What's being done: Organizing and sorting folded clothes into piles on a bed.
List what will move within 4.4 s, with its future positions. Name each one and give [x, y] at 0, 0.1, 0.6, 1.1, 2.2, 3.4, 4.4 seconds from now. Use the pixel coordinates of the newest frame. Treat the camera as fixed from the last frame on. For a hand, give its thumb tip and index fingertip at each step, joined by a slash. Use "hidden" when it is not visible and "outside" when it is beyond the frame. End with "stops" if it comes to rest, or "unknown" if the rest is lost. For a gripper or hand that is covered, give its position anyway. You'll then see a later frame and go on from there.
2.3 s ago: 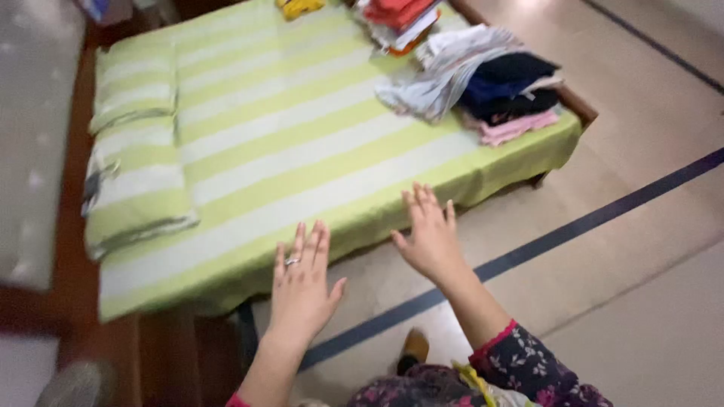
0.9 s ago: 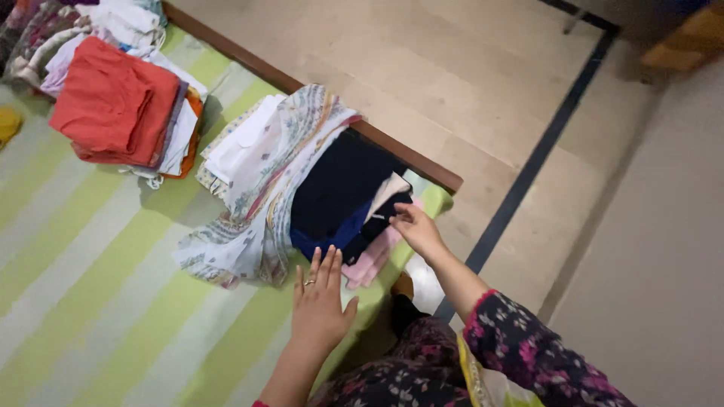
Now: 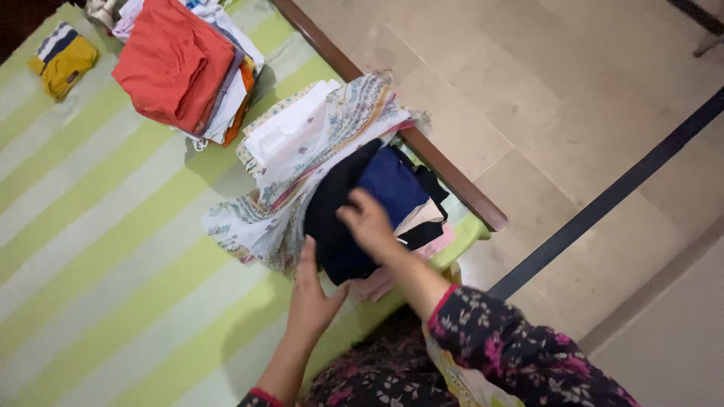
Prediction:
plain black folded garment: [337, 209] [314, 210] [263, 278] [222, 344] stops
white patterned scarf: [303, 170] [303, 170] [303, 170] [303, 170] [309, 204] [284, 295] [172, 230]
navy blue folded garment: [390, 187] [390, 187] [390, 187] [390, 187] [390, 187] [390, 187] [388, 210]
left hand: [346, 282]/[308, 238] [336, 273]/[281, 236] [223, 305]/[242, 287] [156, 383]/[133, 384] [268, 258]/[248, 243] [202, 291]/[190, 290] [355, 251]/[355, 253]
right hand: [339, 213]/[347, 203] [308, 243]/[313, 226] [319, 243]/[323, 218] [294, 297]/[297, 277] [317, 188]/[314, 183] [159, 321]/[142, 306] [384, 240]/[389, 224]

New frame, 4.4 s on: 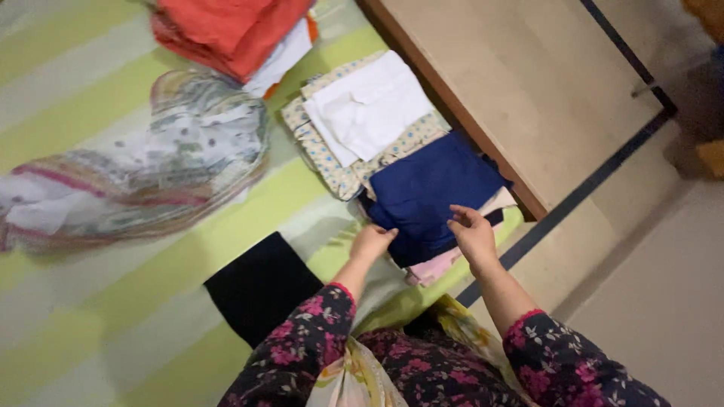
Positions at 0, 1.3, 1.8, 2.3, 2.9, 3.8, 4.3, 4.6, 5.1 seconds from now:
navy blue folded garment: [432, 194] [420, 211] [369, 274] [306, 216] [284, 258] stops
beige garment with red lettering: [498, 201] [498, 201] [498, 201] [498, 201] [449, 203] [438, 212] [442, 200] [441, 208] [355, 290]
left hand: [397, 231]/[387, 234] [371, 228]/[377, 230] [329, 280]/[342, 272] [289, 252]/[282, 238] [375, 281]/[373, 273] [391, 275]/[394, 272] [373, 287]/[378, 283] [377, 263]/[404, 258] [317, 277]/[328, 266]
right hand: [448, 222]/[450, 207] [440, 206]/[428, 201] [390, 247]/[381, 250] [351, 215]/[345, 173] [422, 256]/[439, 219] [433, 237]/[438, 215] [441, 227]/[443, 219] [475, 218]/[468, 215] [416, 270]/[390, 274]

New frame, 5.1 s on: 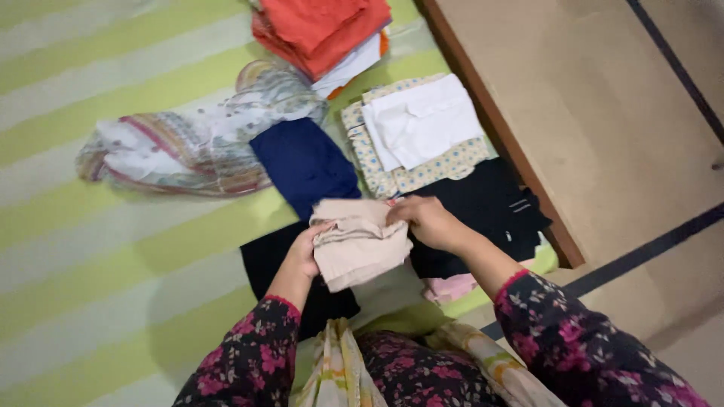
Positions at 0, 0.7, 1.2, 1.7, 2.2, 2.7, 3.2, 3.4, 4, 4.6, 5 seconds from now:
beige garment with red lettering: [360, 241] [286, 151] stops
black shirt with white stripe marks: [481, 215] [481, 215] [457, 210] [481, 217] [494, 209] [447, 209] [461, 199] [455, 210] [432, 212] [133, 339] [105, 360]
left hand: [330, 224]/[341, 221] [352, 240]/[346, 232] [413, 257]/[402, 263] [440, 252]/[436, 254] [434, 243]/[427, 224] [395, 259]/[377, 267] [406, 210]/[408, 218] [404, 227]/[404, 233] [355, 269]/[363, 270] outside [221, 373]/[224, 369]
right hand: [413, 224]/[390, 221] [425, 245]/[432, 231] [449, 266]/[461, 253] [495, 237]/[466, 241] [505, 207]/[495, 199] [476, 239]/[472, 238] [499, 211]/[491, 219] [490, 224]/[471, 224] [440, 204]/[452, 185] [148, 321]/[150, 296] [274, 275]/[275, 262]

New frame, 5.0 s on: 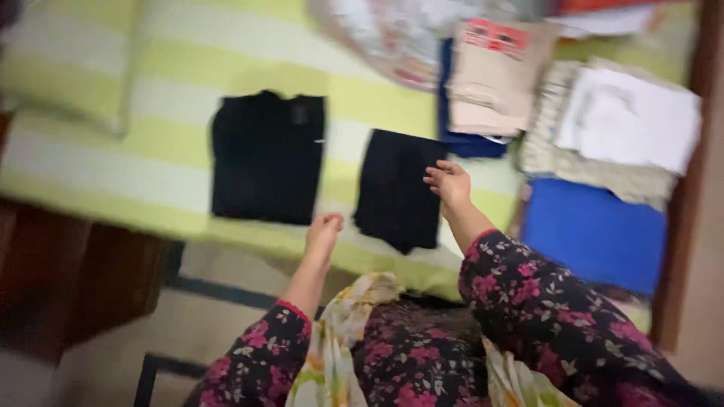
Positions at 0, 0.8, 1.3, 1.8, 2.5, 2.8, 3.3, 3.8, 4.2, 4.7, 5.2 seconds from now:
bright blue folded cloth: [594, 234] [587, 193] [609, 199] [588, 193] [621, 184] [592, 186] [491, 191] [514, 38] [503, 61] stops
black floral folded garment: [589, 261] [589, 261] [589, 261] [589, 261] [589, 261] [589, 261] [589, 261] [589, 261] [589, 261] [590, 211] [621, 217]
left hand: [341, 218]/[341, 217] [507, 235]/[510, 230] [510, 224]/[509, 220] [506, 225]/[506, 222] [474, 193]/[466, 202] [436, 171]/[433, 160] [454, 178]/[444, 163] [481, 63]/[465, 47] [485, 232]/[479, 217] [469, 223]/[460, 208] [469, 253]/[463, 249]
right hand: [433, 172]/[438, 162] [584, 224]/[582, 232] [622, 216]/[615, 224] [606, 199]/[601, 211] [650, 188]/[625, 170] [650, 199]/[606, 166] [539, 183]/[535, 161] [606, 80]/[616, 68] [570, 233]/[570, 234] [543, 242]/[559, 230] [608, 209]/[619, 201]

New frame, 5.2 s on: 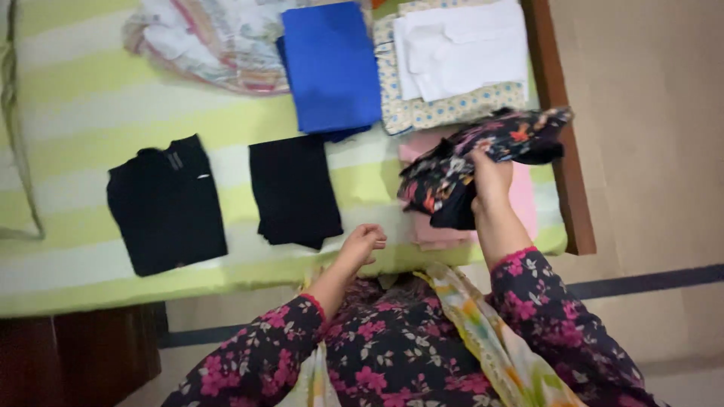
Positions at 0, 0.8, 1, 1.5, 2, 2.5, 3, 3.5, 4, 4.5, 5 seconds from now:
black floral folded garment: [475, 158] [302, 175] [302, 175] [302, 175] [302, 175] [302, 175] [302, 175] [302, 175] [302, 175] [302, 175] hidden
pink folded cloth: [464, 215] [464, 215] [464, 215] [464, 215] [489, 171] [499, 194] [232, 196] [253, 187] [296, 181] stops
left hand: [379, 232]/[380, 229] [301, 255]/[301, 252] [312, 237]/[311, 232] [374, 215]/[372, 207] [377, 245]/[374, 236] [391, 238]/[388, 225] [287, 221]/[263, 184] [317, 230]/[303, 189] [413, 235]/[410, 177] [599, 276]/[639, 209] outside
right hand: [471, 153]/[481, 142] [373, 193]/[390, 182] [406, 192]/[412, 185] [478, 219]/[474, 219] [493, 204]/[481, 204] [493, 186]/[500, 167] [330, 164]/[327, 157] [395, 184]/[401, 167] [489, 232]/[511, 196] [693, 330]/outside outside

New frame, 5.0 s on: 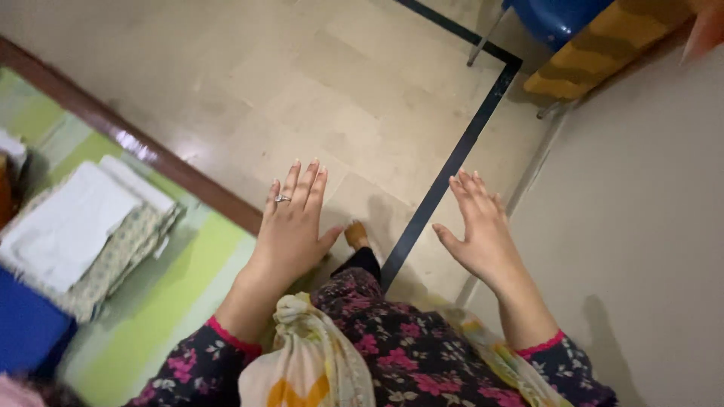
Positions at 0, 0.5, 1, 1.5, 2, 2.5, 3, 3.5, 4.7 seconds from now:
light blue patterned garment: hidden hidden [22, 2] [22, 2] [22, 2] [22, 2] [22, 2] [22, 2] outside
left hand: [340, 230]/[318, 170] [335, 72]/[310, 19] [298, 2]/outside outside outside outside outside [117, 34]/[113, 44] outside
right hand: [436, 228]/[453, 179] [425, 70]/[433, 22] outside outside outside outside outside outside outside

